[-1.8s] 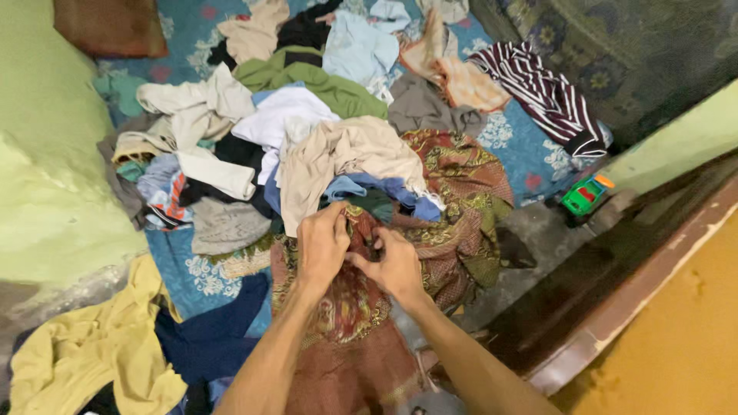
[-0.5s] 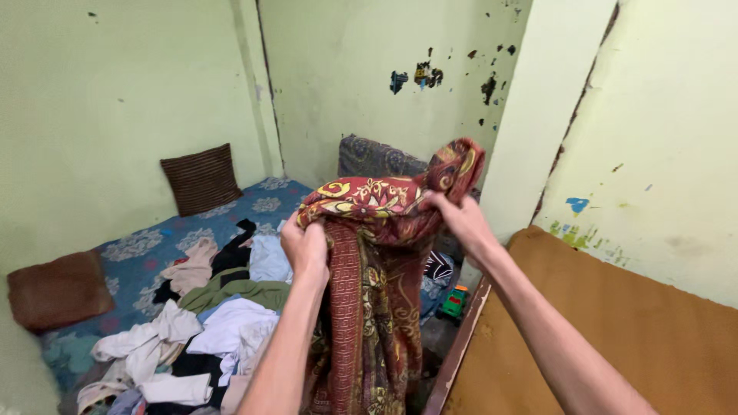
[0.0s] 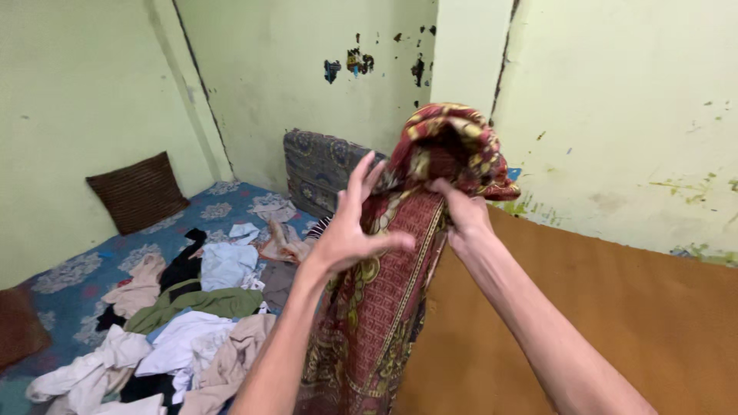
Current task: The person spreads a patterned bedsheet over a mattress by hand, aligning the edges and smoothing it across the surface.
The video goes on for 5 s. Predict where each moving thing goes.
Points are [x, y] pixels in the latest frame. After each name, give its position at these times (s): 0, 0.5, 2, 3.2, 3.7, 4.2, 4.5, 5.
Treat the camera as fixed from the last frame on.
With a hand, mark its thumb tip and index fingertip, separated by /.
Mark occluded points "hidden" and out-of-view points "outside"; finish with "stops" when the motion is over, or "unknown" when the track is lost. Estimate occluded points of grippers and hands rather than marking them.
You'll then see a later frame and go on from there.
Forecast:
red patterned bedsheet: [392, 259] [533, 250] [666, 409] outside [732, 389] outside outside outside
left hand: [408, 249]/[364, 160] [444, 247]/[434, 244] outside/[721, 400] outside outside outside outside outside
right hand: [434, 180]/[434, 177] [645, 205]/[637, 203] outside outside outside outside outside outside

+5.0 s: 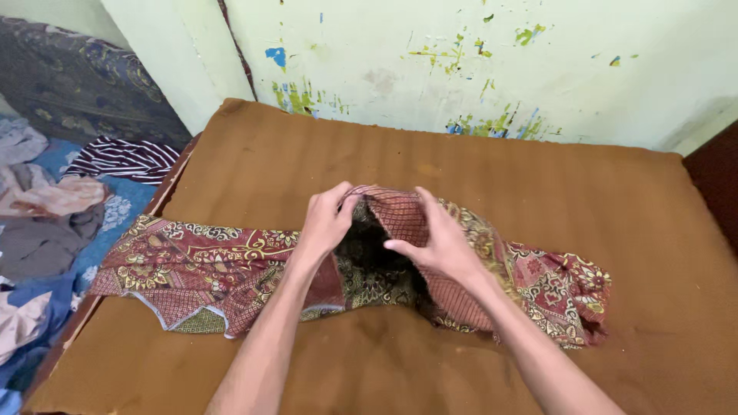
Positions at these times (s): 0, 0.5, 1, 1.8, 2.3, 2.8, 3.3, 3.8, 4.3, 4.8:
red patterned bedsheet: [363, 271] [318, 265] [311, 261] [322, 269] [318, 265] [321, 268] [319, 273] [342, 254] [331, 253] [346, 245]
left hand: [355, 195]/[353, 197] [271, 238]/[278, 216] [205, 215]/[210, 196] [334, 222]/[332, 218] [302, 221]/[308, 217] [318, 236]/[325, 220] [363, 213]/[366, 205] [264, 229]/[273, 213] [352, 201]/[356, 185] [232, 229]/[234, 203]
right hand: [392, 244]/[423, 192] [438, 199]/[434, 199] [508, 220]/[511, 214] [355, 230]/[363, 210] [401, 200]/[432, 170] [420, 212]/[415, 218] [362, 233]/[381, 222] [499, 191]/[498, 194] [403, 202]/[405, 200] [573, 181]/[570, 187]

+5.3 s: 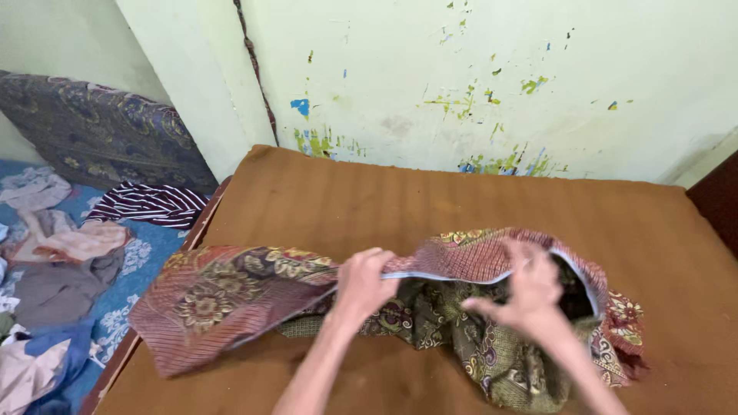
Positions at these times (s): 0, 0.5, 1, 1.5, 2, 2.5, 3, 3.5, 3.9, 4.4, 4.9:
red patterned bedsheet: [404, 302] [418, 302] [433, 288] [434, 307] [425, 242] [482, 82] [422, 230] [418, 271] [436, 260] [456, 256] [444, 254]
left hand: [393, 272]/[394, 255] [326, 301]/[324, 276] [280, 280]/[264, 251] [268, 278]/[269, 255] [310, 186]/[314, 183] outside [247, 242]/[266, 221] [300, 323]/[305, 268] [431, 256]/[448, 253] [442, 206]/[444, 171] [387, 196]/[395, 175]
right hand: [472, 310]/[507, 246] [504, 252]/[499, 243] [570, 228]/[562, 209] [566, 260]/[558, 242] [553, 161]/[543, 156] outside [581, 302]/[583, 296] [508, 358]/[509, 340] [528, 307]/[532, 283] [491, 206]/[498, 184] [502, 240]/[500, 241]

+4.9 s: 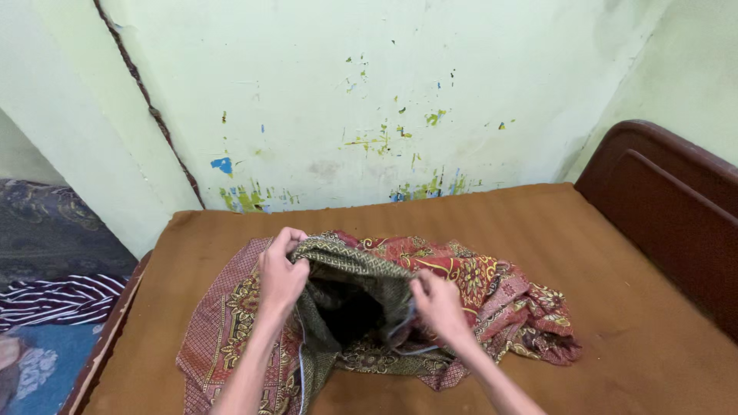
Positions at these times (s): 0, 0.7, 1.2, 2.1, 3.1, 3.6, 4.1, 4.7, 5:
red patterned bedsheet: [363, 305] [344, 310] [355, 314] [364, 315] [570, 349] [610, 306] [628, 307] [658, 307] [665, 325]
left hand: [299, 262]/[303, 241] [296, 252]/[303, 241] [298, 231]/[295, 223] [489, 351]/[479, 264] [715, 358]/[737, 344] outside outside/[733, 317] outside [710, 317]/[685, 322]
right hand: [411, 280]/[412, 280] [351, 310]/[363, 304] [407, 273]/[405, 268] [574, 334]/[546, 292] outside outside outside outside outside

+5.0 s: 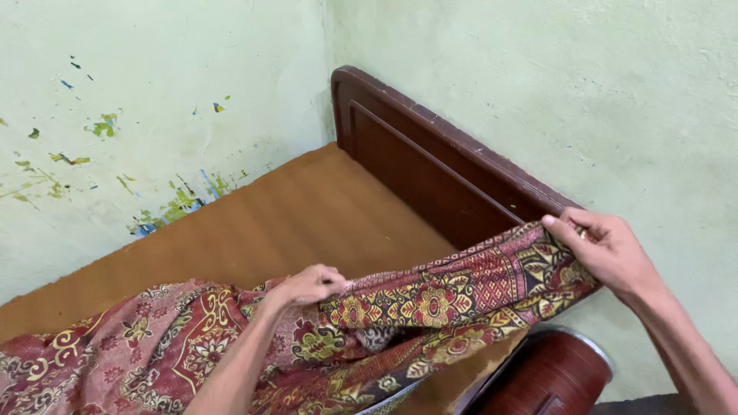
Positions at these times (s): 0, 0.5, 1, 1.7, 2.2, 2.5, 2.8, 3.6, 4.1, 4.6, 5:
red patterned bedsheet: [283, 340] [239, 341] [291, 324] [261, 346] [272, 329] [248, 345] [228, 352] [157, 375] [172, 362] [211, 363] [213, 354]
left hand: [356, 287]/[351, 295] [414, 232]/[407, 233] [339, 234]/[324, 216] [352, 270]/[361, 279] [354, 167]/[358, 158] [311, 273]/[336, 271] [294, 287]/[304, 279] [276, 314]/[289, 287] [288, 214]/[287, 213] [285, 283]/[320, 271] [301, 272]/[323, 265]
right hand: [549, 221]/[546, 240] [436, 242]/[442, 259] [484, 275]/[515, 291] [389, 244]/[405, 245] [375, 201]/[379, 197] [402, 236]/[406, 248] [419, 269]/[426, 291] [316, 333]/[314, 320] [330, 257]/[336, 228] [310, 209]/[334, 218] [363, 193]/[385, 202]

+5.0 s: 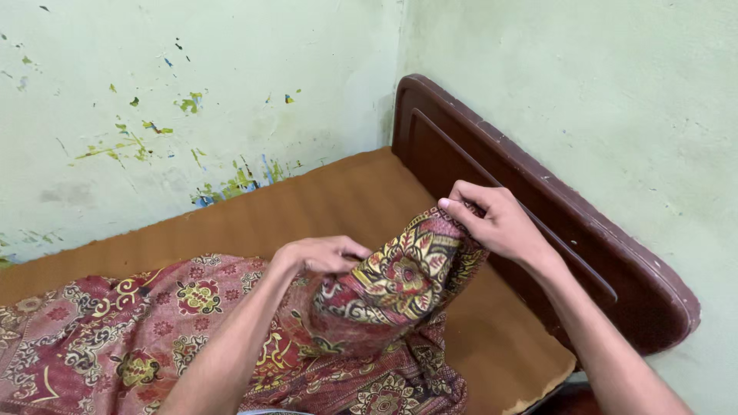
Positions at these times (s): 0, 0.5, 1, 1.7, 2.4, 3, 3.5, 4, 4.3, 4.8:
red patterned bedsheet: [271, 334] [295, 299] [299, 296] [333, 250] [338, 278] [350, 292] [345, 274] [343, 294] [366, 291] [359, 258]
left hand: [356, 270]/[379, 268] [332, 122]/[334, 117] [370, 164]/[386, 166] [323, 43]/[327, 33] [376, 157]/[390, 136] [379, 195]/[373, 193] [427, 90]/[419, 84] [388, 250]/[394, 253] [361, 183]/[358, 181] [328, 170]/[320, 109]
right hand: [444, 203]/[462, 215] [424, 189]/[424, 175] [419, 120]/[425, 138] [483, 135]/[478, 147] [469, 111]/[457, 124] [505, 167]/[505, 189] [460, 139]/[455, 149] [495, 198]/[470, 192] [539, 202]/[515, 190] [498, 173]/[496, 162]

